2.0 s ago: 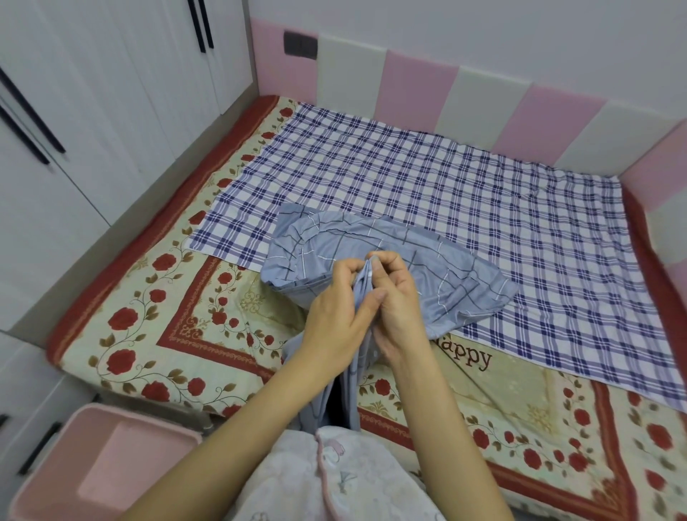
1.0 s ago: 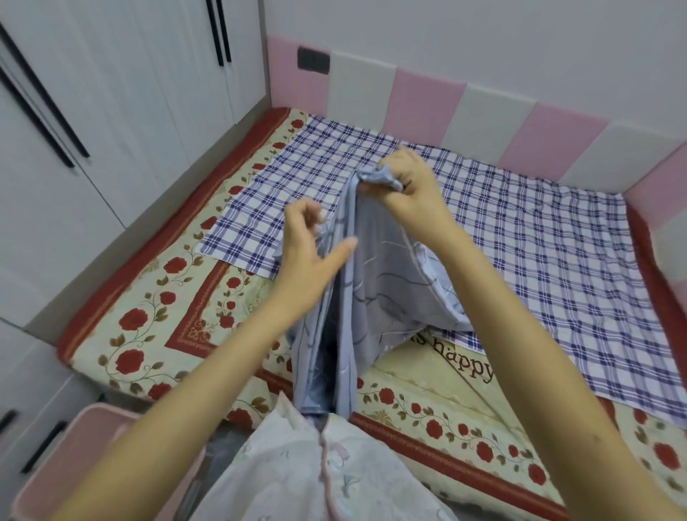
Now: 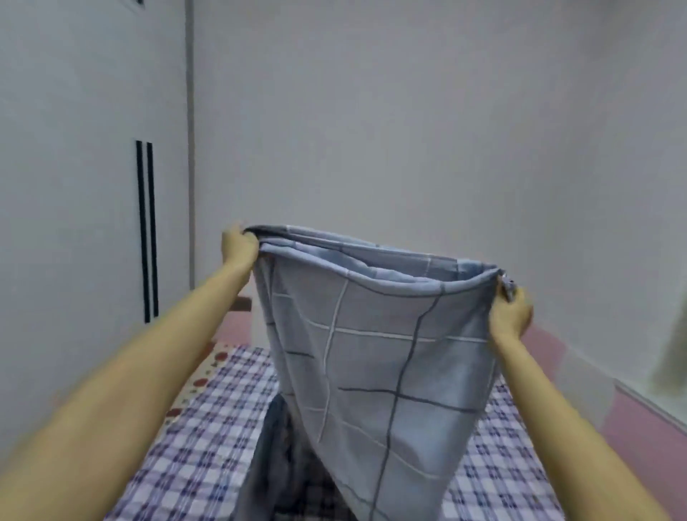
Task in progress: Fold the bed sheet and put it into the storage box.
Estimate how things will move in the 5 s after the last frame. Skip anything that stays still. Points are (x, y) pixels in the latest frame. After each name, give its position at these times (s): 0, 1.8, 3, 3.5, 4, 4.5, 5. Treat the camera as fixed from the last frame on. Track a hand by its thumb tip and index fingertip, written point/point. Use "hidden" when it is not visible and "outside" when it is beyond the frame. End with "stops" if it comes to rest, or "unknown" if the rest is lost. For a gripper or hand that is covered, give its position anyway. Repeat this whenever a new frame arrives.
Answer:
light blue grid-patterned bed sheet: (376, 371) (366, 330) (353, 499) (378, 441) (402, 387) (425, 279) (370, 489)
left hand: (248, 253)/(257, 247) (284, 207)/(288, 208) (273, 435)/(270, 444) unknown
right hand: (493, 293)/(489, 302) (493, 250)/(495, 249) (481, 514)/outside unknown

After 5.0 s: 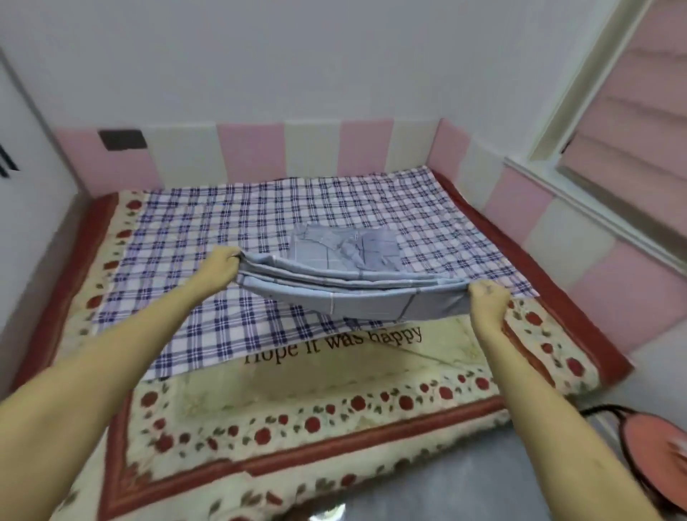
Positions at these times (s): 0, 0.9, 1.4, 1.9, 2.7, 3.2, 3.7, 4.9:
light blue grid-patterned bed sheet: (349, 281) (360, 473) (367, 434) (356, 344) (350, 331) (349, 338) (347, 342) (351, 321)
left hand: (230, 255)/(239, 266) outside (220, 515)/outside (284, 309)/(271, 312) (303, 332)/(295, 335) (309, 334)/(295, 320) (307, 336)/(297, 319) (301, 273)/(302, 273)
right hand: (476, 282)/(478, 293) outside outside (449, 300)/(445, 301) (369, 336)/(373, 345) (394, 301)/(395, 301) (369, 317)/(364, 309) (405, 285)/(403, 287)

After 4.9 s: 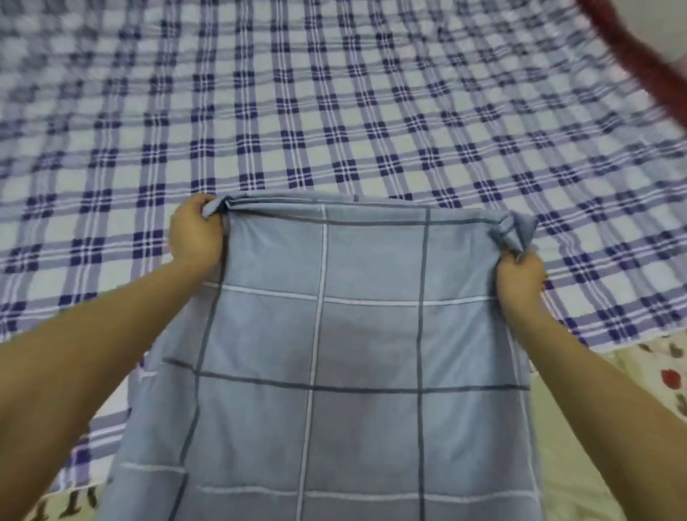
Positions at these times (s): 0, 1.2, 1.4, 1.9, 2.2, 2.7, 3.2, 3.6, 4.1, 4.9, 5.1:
light blue grid-patterned bed sheet: (349, 360) (343, 362) (351, 364) (362, 387) (346, 406) (280, 431) (258, 439) (251, 439) (240, 422) (290, 437) (304, 435)
left hand: (209, 213)/(218, 210) (317, 253)/(301, 216) (326, 263)/(313, 235) (169, 354)/(157, 342) (159, 404)/(148, 407) (127, 464)/(141, 484) (89, 485)/(129, 484) (95, 480)/(98, 519) outside outside outside
right hand: (508, 256)/(500, 258) (382, 243)/(388, 219) (348, 252)/(352, 224) (336, 446)/(336, 396) (321, 448)/(318, 397) (225, 287)/(199, 251) (188, 243)/(195, 243) (175, 246)/(177, 250) outside outside/(421, 508) outside

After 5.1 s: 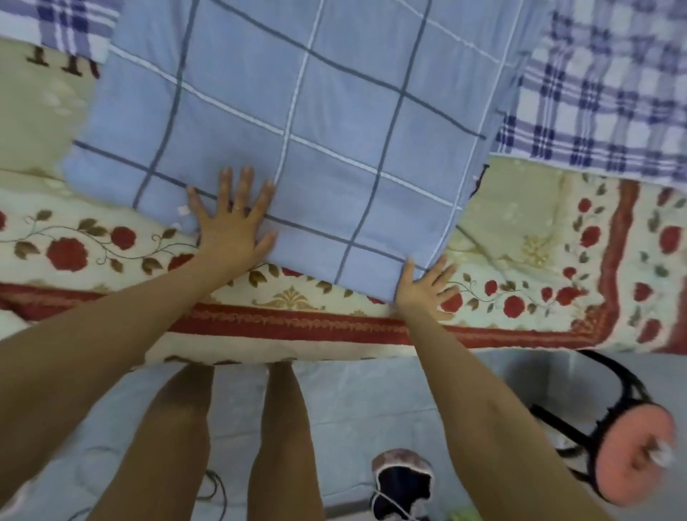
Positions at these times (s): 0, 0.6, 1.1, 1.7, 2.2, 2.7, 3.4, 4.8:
light blue grid-patterned bed sheet: (311, 102) (329, 91) (338, 101) (344, 100) (354, 105) (368, 90) (345, 104) (293, 276)
left hand: (273, 228)/(268, 181) (327, 169)/(323, 106) (375, 64)/(374, 13) (375, 13)/outside outside outside (210, 234)/(193, 178) (12, 197)/outside
right hand: (409, 257)/(444, 257) (467, 142)/(496, 132) (542, 23)/(531, 25) (540, 30)/outside (503, 10)/outside (387, 107)/(394, 74) (355, 304)/(382, 259) (494, 336)/(503, 355)

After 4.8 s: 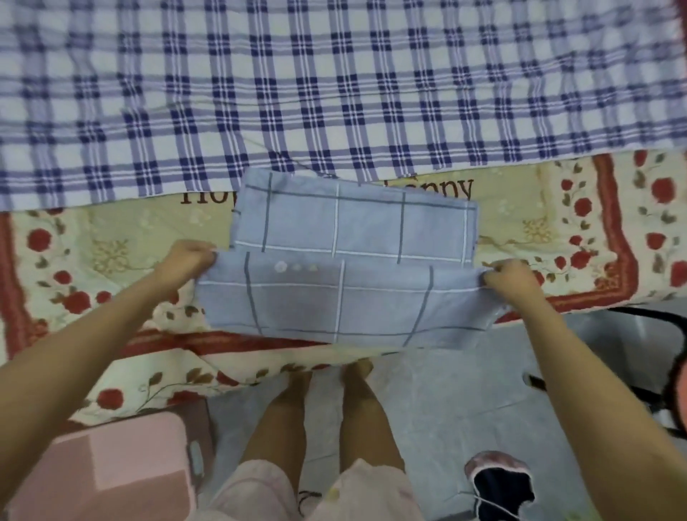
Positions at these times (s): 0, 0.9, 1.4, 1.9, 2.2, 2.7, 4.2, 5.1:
light blue grid-patterned bed sheet: (349, 269) (355, 236) (354, 234) (361, 232) (356, 234) (359, 232) (392, 247) (366, 287)
left hand: (214, 260)/(213, 266) (240, 166)/(244, 177) (330, 208)/(329, 179) (331, 238)/(322, 210) (287, 271)/(280, 244) (319, 255)/(322, 228) (419, 185)/(397, 192) (314, 295)/(295, 305)
right hand: (489, 281)/(495, 290) (475, 194)/(472, 203) (368, 219)/(366, 196) (358, 228)/(368, 204) (407, 284)/(415, 263) (389, 297)/(396, 290) (402, 285)/(404, 284) (376, 358)/(384, 343)

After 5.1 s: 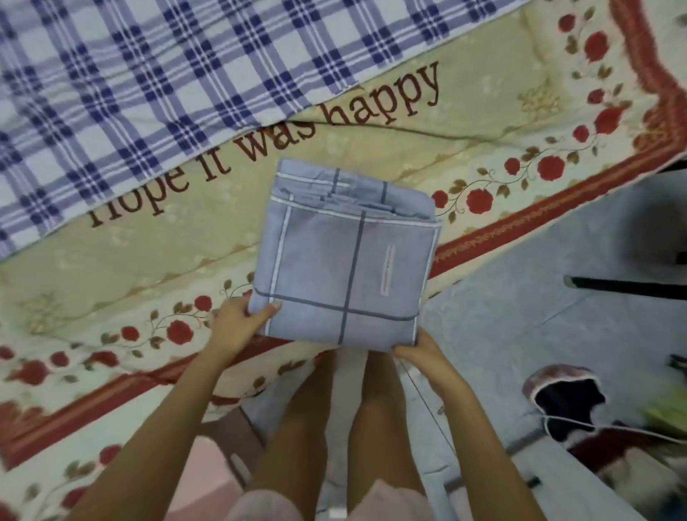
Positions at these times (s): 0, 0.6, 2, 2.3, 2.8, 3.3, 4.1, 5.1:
light blue grid-patterned bed sheet: (346, 263) (344, 246) (326, 237) (176, 297) (174, 305) (153, 453) outside (207, 465)
left hand: (281, 298)/(268, 315) (279, 203)/(279, 221) (257, 237)/(257, 242) (122, 342)/(123, 347) (163, 364)/(164, 371) (120, 520)/(125, 508) outside (246, 468)/(240, 466)
right hand: (384, 345)/(392, 320) (420, 197)/(428, 199) (385, 230)/(389, 219) (220, 232)/(228, 197) (192, 286)/(202, 238) (169, 424)/(191, 406) outside/(139, 501) (218, 439)/(196, 443)

